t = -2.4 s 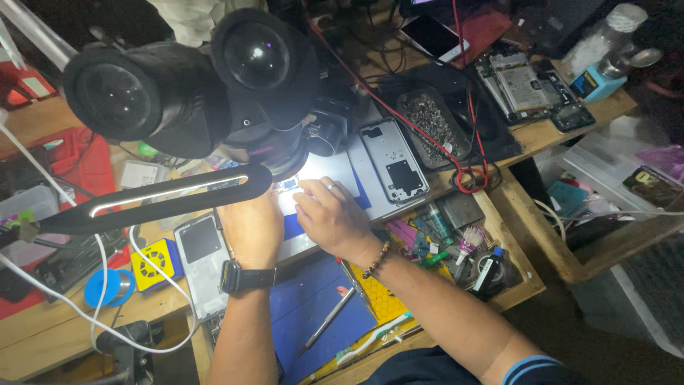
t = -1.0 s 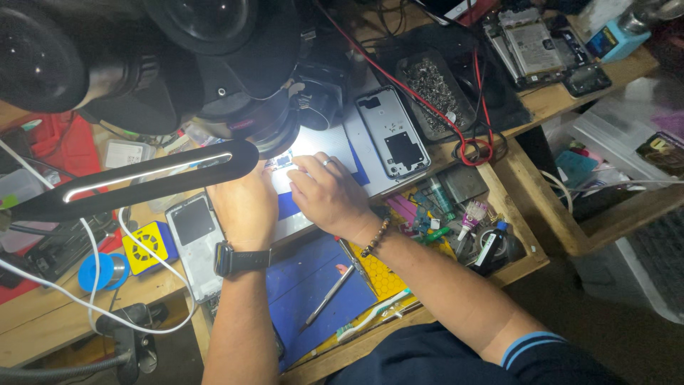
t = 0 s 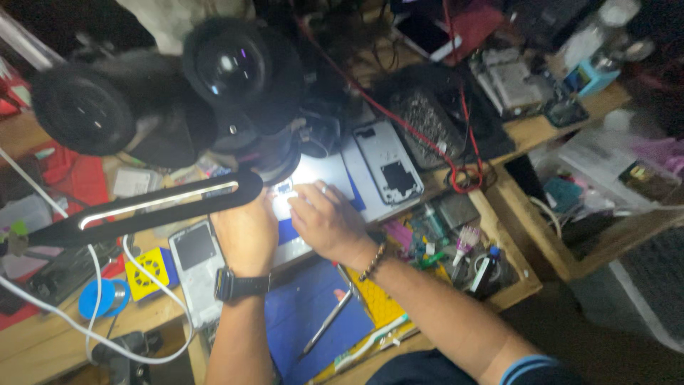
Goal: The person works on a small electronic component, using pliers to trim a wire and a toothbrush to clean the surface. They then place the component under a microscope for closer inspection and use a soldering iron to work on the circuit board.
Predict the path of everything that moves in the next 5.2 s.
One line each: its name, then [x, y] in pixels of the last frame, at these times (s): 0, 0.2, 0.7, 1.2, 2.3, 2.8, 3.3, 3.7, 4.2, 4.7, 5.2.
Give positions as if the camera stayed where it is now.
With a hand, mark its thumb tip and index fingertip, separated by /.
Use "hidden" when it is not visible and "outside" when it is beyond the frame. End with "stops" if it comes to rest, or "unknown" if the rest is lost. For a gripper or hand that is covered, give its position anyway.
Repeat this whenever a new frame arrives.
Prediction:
black computer mouse: [458, 104] [458, 104] [458, 104] [458, 104] [458, 104] [458, 104] [458, 104] [458, 104] [458, 104] [471, 111] [461, 115]
right hand: [292, 213]/[288, 203] [293, 212]/[290, 203] [293, 211]/[290, 202] [292, 211]/[289, 202] [292, 212]/[291, 204] [292, 212]/[291, 204] [292, 212]/[292, 206] [291, 213]/[291, 205] [343, 243]/[356, 242] [454, 118]/[460, 91] [448, 122]/[448, 98]

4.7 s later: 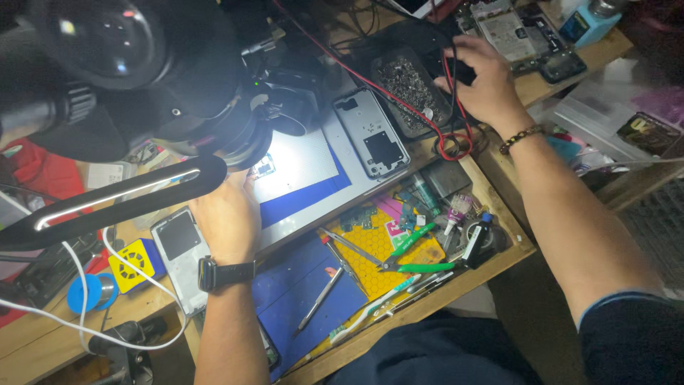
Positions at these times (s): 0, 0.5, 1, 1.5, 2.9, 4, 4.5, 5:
right hand: [443, 81]/[448, 50] [436, 86]/[435, 59] [436, 87]/[435, 57] [436, 84]/[446, 48] stops

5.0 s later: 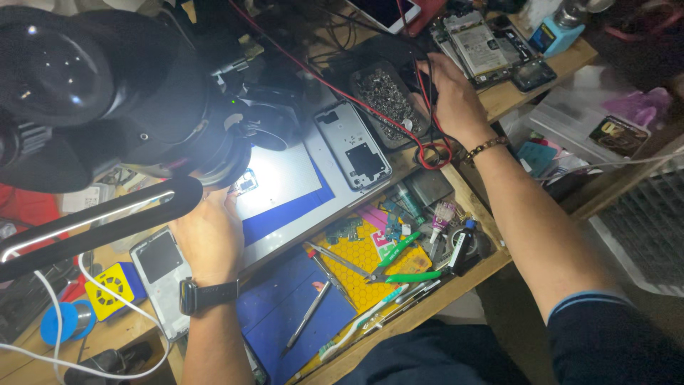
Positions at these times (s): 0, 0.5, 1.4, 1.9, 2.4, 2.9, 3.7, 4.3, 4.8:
small blue phone circuit board: [244, 184] [244, 183] [245, 183] [251, 182] [259, 174] [280, 214] [284, 235] [276, 237] [276, 234]
black computer mouse: [426, 86] [428, 87] [429, 87] [447, 72] [414, 89] hidden hidden hidden hidden
left hand: [229, 198]/[228, 179] [228, 198]/[228, 178] [233, 196]/[228, 180] [235, 193]/[229, 181] [245, 189]/[233, 165] [268, 244]/[257, 232] [278, 260]/[266, 245] [273, 262]/[263, 244] [269, 269]/[255, 253]
right hand: [414, 97]/[422, 63] [416, 95]/[423, 62] [416, 97]/[423, 63] [424, 82]/[439, 48] [363, 206]/[357, 183] [297, 214]/[290, 203] [285, 227]/[277, 220] [282, 265]/[247, 210] [285, 261]/[257, 203]

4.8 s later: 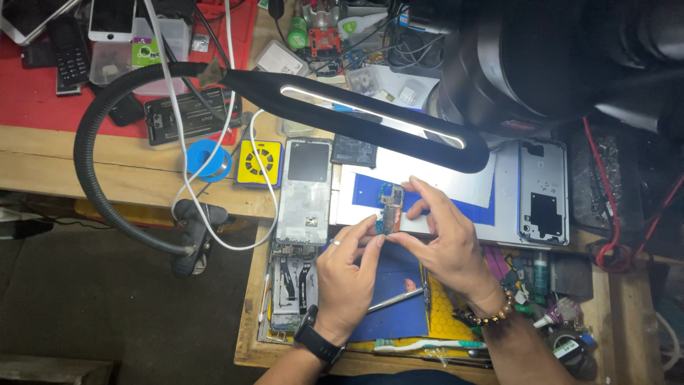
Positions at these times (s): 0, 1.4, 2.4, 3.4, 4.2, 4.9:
small blue phone circuit board: [390, 209] [404, 189] [404, 189] [401, 187] [404, 188] [406, 177]
silver metal craft knife: [393, 301] [376, 309] [438, 303] [499, 271] [460, 264] [428, 304]
left hand: [378, 238]/[375, 215] [355, 320]/[349, 316] [370, 317]/[360, 317] [416, 203]/[400, 182] [404, 207]/[401, 189] [407, 207]/[398, 196]
right hand: [391, 240]/[413, 176] [400, 308]/[402, 296] [437, 308]/[436, 298] [470, 251]/[469, 243] [452, 248]/[445, 226] [386, 178]/[383, 165]

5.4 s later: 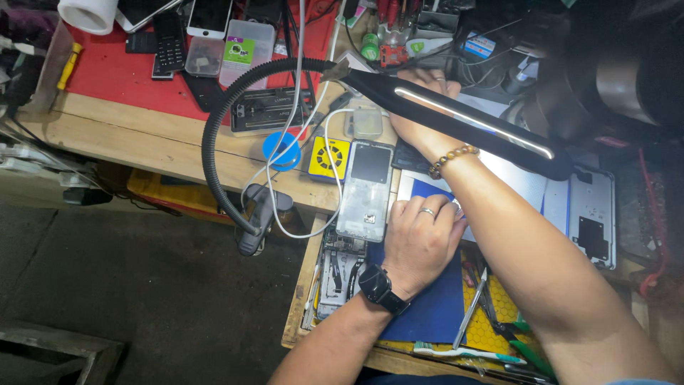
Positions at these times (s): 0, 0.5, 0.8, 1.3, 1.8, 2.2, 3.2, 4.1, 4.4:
small blue phone circuit board: [457, 210] hidden hidden hidden hidden [470, 202] stops
red and black tester board: hidden hidden hidden [430, 91] [437, 176] [487, 232] [434, 271] stops
left hand: [466, 223]/[455, 212] [462, 221]/[453, 215] [461, 221]/[452, 212] [458, 221]/[448, 216] [446, 224]/[446, 212] [458, 247]/[460, 217] [434, 289]/[432, 251] [429, 293]/[429, 256] [430, 294]/[431, 258]
right hand: [390, 90]/[395, 75] [391, 86]/[411, 73] [398, 89]/[418, 73] [401, 116]/[409, 94] [445, 218]/[467, 187] [505, 265]/[509, 228] [456, 270]/[451, 249] [466, 255]/[462, 244] [458, 271]/[456, 253]

